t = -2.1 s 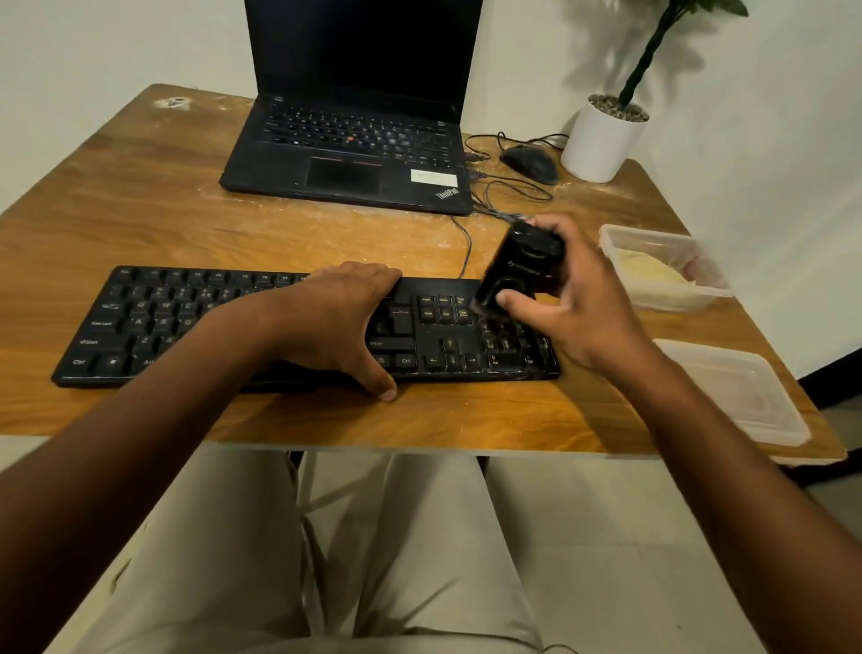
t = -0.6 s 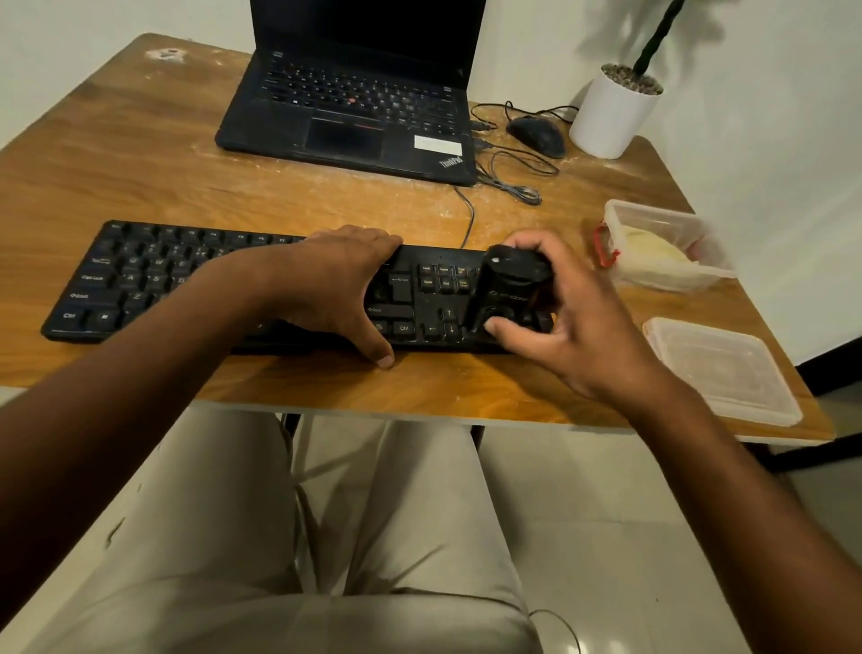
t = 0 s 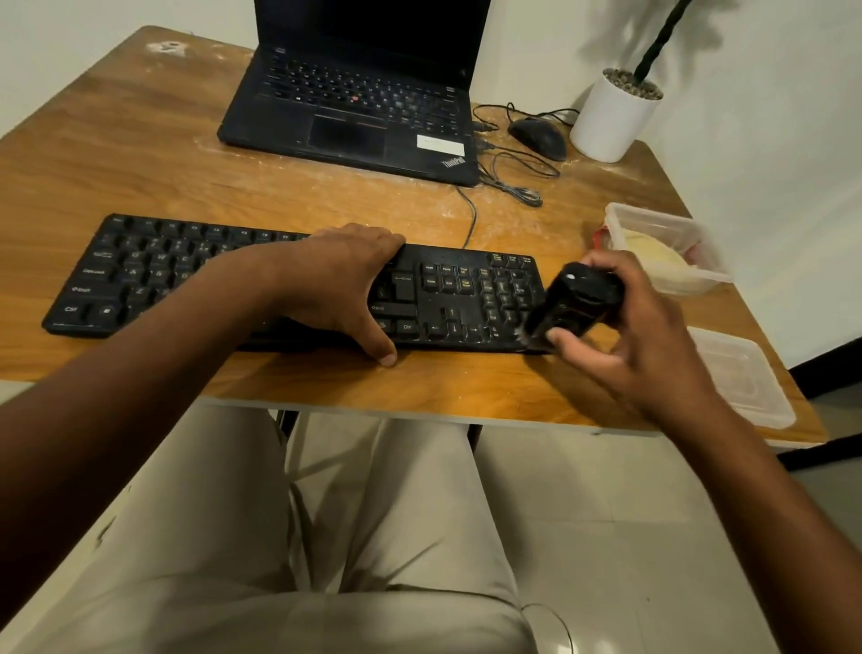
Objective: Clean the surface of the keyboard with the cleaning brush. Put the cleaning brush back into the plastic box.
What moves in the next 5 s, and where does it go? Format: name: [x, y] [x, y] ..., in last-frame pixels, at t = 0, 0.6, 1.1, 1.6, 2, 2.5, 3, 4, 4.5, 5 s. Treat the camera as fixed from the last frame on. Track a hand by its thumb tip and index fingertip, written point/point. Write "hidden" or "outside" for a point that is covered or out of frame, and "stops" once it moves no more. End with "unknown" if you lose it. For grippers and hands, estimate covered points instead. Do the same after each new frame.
black cleaning brush: [571, 305] [615, 287] [564, 238] [572, 232] [489, 211] [504, 209] [579, 235] [564, 273] [650, 291] [767, 350]
right hand: [547, 343]/[566, 268] [584, 324]/[619, 256] [538, 267]/[571, 200] [547, 257]/[582, 197] [475, 234]/[505, 165] [478, 232]/[519, 169] [562, 242]/[626, 184] [564, 263]/[587, 234] [653, 279]/[689, 254] [774, 337]/[811, 332]

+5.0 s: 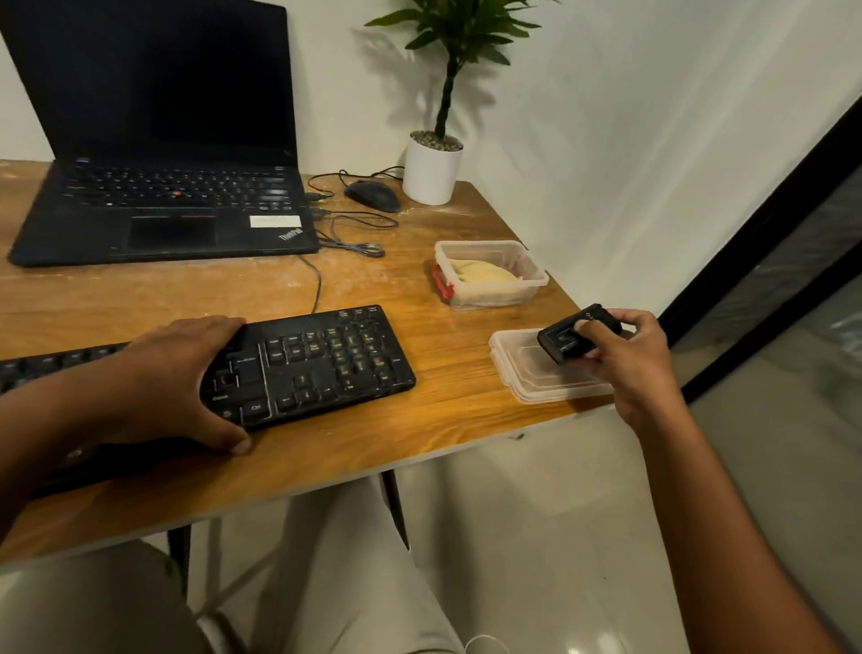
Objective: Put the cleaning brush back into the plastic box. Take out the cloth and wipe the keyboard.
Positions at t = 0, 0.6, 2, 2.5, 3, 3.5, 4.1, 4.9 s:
black cleaning brush: [578, 334] [571, 349] [554, 353] [554, 353] [554, 353] [554, 353] hidden hidden
yellow cloth: [483, 276] [483, 276] [483, 276] [473, 277] [471, 263] [387, 202] [44, 326] outside
left hand: [252, 454]/[249, 316] [250, 455]/[247, 317] [470, 334]/[457, 231] [478, 314]/[468, 228] [468, 297]/[446, 212] [353, 210]/[329, 151] outside outside
right hand: [579, 323]/[604, 311] [573, 332]/[600, 337] [480, 259]/[505, 227] [483, 272]/[491, 263] [481, 258]/[486, 251] [395, 193]/[401, 208] [51, 312]/[75, 295] outside

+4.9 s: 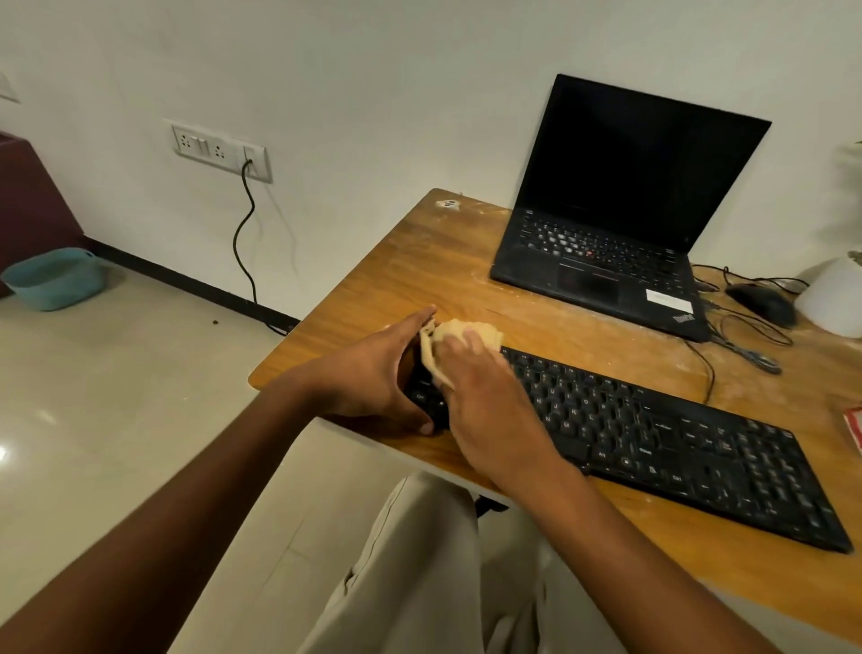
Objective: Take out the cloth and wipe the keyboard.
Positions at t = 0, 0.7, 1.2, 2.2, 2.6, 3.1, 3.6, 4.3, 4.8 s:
yellow cloth: [459, 342] [468, 366] [480, 367] [451, 372] [445, 339] [467, 336] [488, 351] [567, 379] [556, 354]
left hand: [430, 432]/[436, 305] [433, 437]/[442, 306] [432, 439]/[443, 309] [431, 437]/[442, 308] [432, 436]/[441, 306] [432, 439]/[442, 308] [432, 439]/[443, 308] [471, 448]/[481, 315] [510, 456]/[520, 335]
right hand: [448, 373]/[439, 332] [491, 400]/[469, 346] [491, 404]/[479, 343] [456, 421]/[436, 363] [430, 379]/[425, 329] [454, 368]/[452, 330] [483, 386]/[473, 343] [556, 424]/[548, 356] [521, 383]/[526, 344]

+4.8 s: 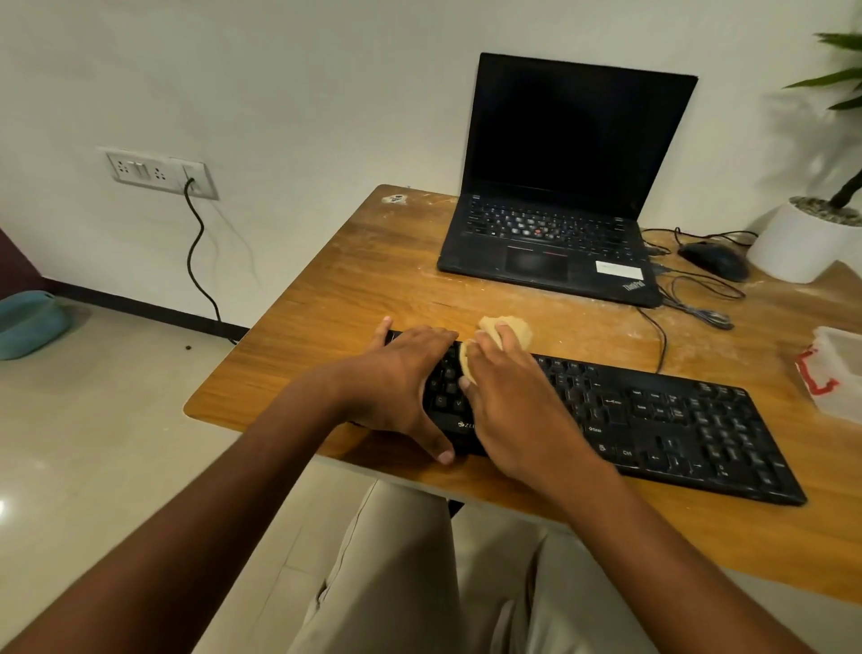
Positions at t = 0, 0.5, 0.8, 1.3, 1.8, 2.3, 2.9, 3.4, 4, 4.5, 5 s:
yellow cloth: [494, 341] [498, 335] [505, 358] [502, 385] [490, 391] [499, 354] [507, 349] [515, 343] [489, 337] [498, 344] [551, 398]
left hand: [458, 451]/[462, 326] [456, 452]/[463, 325] [453, 452]/[460, 323] [441, 457]/[452, 324] [440, 455]/[453, 324] [441, 455]/[454, 324] [441, 455]/[454, 324] [439, 455]/[454, 322] [441, 458]/[455, 323] [441, 457]/[454, 321] [452, 457]/[457, 322]
right hand: [462, 376]/[468, 334] [472, 368]/[475, 332] [504, 398]/[494, 349] [506, 442]/[488, 371] [486, 452]/[470, 393] [511, 419]/[481, 361] [534, 386]/[507, 365] [535, 357]/[515, 349] [495, 359]/[478, 352] [509, 368]/[494, 362] [564, 440]/[546, 397]

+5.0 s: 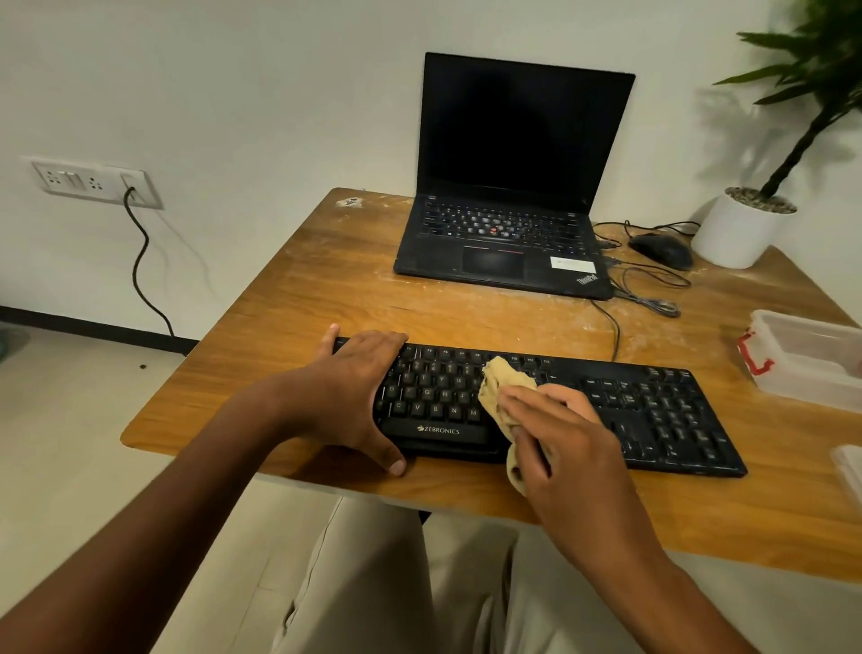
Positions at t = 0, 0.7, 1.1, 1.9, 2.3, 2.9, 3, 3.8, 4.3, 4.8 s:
yellow cloth: [506, 398] [512, 348] [521, 351] [506, 368] [493, 356] [517, 379] [537, 382] [491, 353] [514, 352] [508, 348]
left hand: [411, 465]/[413, 326] [485, 468]/[483, 336] [486, 470]/[484, 335] [486, 471]/[480, 334] [486, 469]/[487, 334] [482, 471]/[472, 335] stops
right hand: [522, 438]/[502, 397] [519, 368]/[501, 342] [553, 371]/[530, 353] [511, 412]/[489, 381] [487, 389]/[471, 355] [541, 420]/[519, 392] [571, 404]/[550, 382] [479, 414]/[465, 379] [515, 399]/[492, 371] [519, 380]/[495, 357]

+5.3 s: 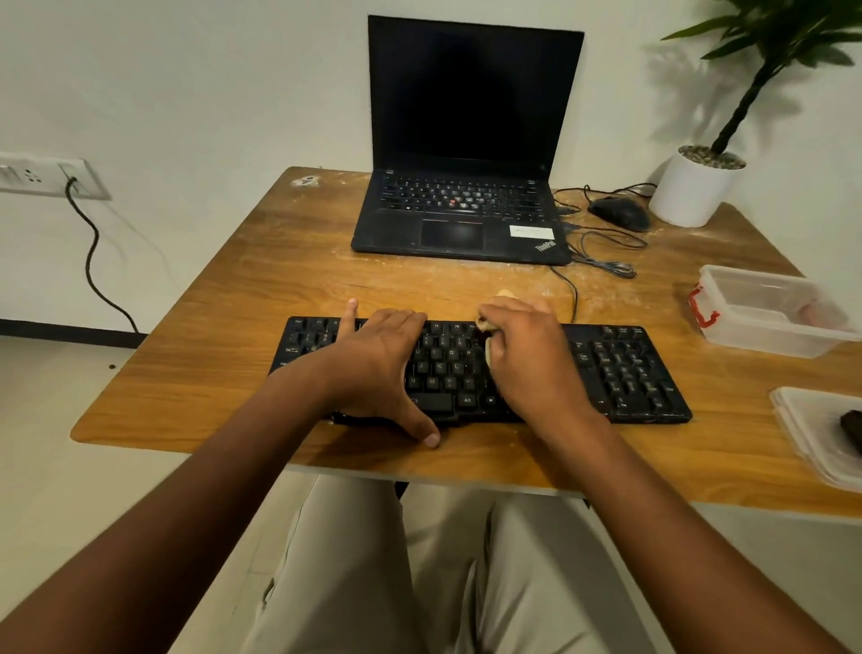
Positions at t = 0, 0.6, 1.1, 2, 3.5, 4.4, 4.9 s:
yellow cloth: [493, 314] [617, 340] [584, 339] [558, 340] [551, 329] [538, 331] [553, 377]
left hand: [442, 436]/[428, 307] [473, 440]/[461, 308] [508, 440]/[491, 312] stops
right hand: [504, 334]/[484, 309] [629, 340]/[625, 288] [584, 327]/[572, 313] [556, 325]/[550, 305] [559, 327]/[546, 307] [552, 328]/[541, 306] [567, 372]/[540, 349]

